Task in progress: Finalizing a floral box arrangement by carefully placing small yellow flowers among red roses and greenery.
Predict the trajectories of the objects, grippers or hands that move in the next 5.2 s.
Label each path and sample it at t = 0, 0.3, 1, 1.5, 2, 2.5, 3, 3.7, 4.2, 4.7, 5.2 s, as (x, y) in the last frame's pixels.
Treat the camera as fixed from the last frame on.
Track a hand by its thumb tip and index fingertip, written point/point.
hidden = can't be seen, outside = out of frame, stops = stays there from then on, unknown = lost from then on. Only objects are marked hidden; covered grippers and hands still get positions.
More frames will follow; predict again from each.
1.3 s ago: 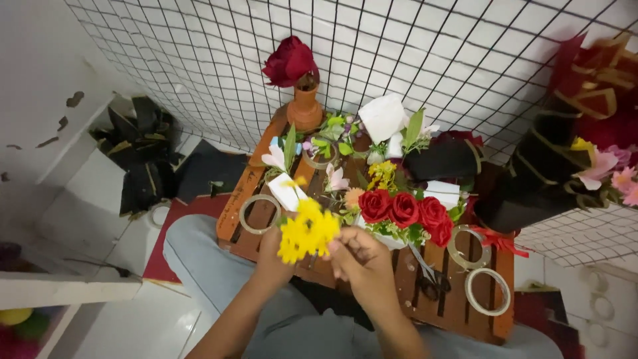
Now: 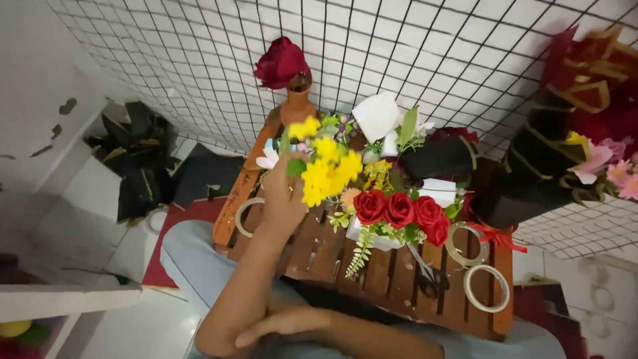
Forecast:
yellow flower sprig with green leaves: (324, 168) (306, 191) (305, 245) (315, 257) (313, 251) (312, 250) (313, 252) stops
left hand: (296, 175)/(309, 164) (280, 201)/(298, 185) (309, 234)/(296, 201) (323, 246)/(306, 246) (309, 236)/(306, 247) (306, 235)/(306, 241) (308, 237)/(307, 244) (313, 243)/(313, 253) (314, 247)/(313, 249) (305, 236)/(310, 242) (311, 236)/(311, 251)
right hand: (238, 340)/(223, 312) (281, 289)/(285, 297) (327, 243)/(328, 238) (328, 230)/(313, 241) (316, 240)/(312, 211) (312, 247)/(314, 226) (315, 248)/(322, 223) (323, 237)/(319, 248) (318, 240)/(320, 249) (318, 243)/(316, 228) (317, 243)/(319, 241)

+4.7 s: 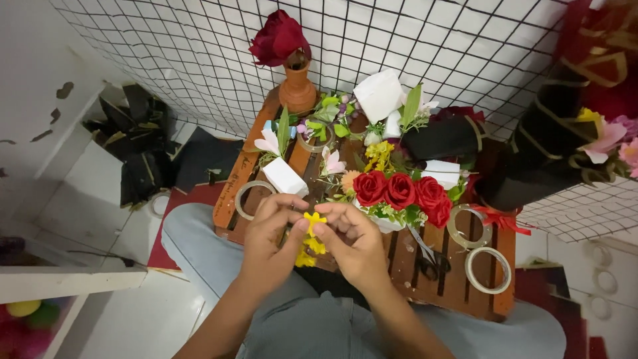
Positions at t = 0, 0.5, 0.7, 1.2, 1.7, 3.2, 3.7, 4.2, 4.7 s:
yellow flower sprig with green leaves: (311, 237) (311, 238) (307, 236) (307, 241) (300, 245) (313, 204) (297, 210) (287, 200) (299, 209)
left hand: (304, 218)/(309, 225) (310, 219)/(311, 233) (307, 219)/(308, 236) (312, 230)/(310, 242) (303, 233)/(300, 237) (302, 221)/(310, 205) (298, 211)/(298, 197) (298, 216)/(301, 200) (304, 219)/(303, 197)
right hand: (318, 226)/(316, 211) (316, 226)/(318, 224) (328, 218)/(320, 230) (324, 218)/(321, 234) (324, 226)/(316, 239) (307, 233)/(308, 241) (344, 227)/(338, 227) (329, 222)/(326, 228) (336, 224)/(326, 216)

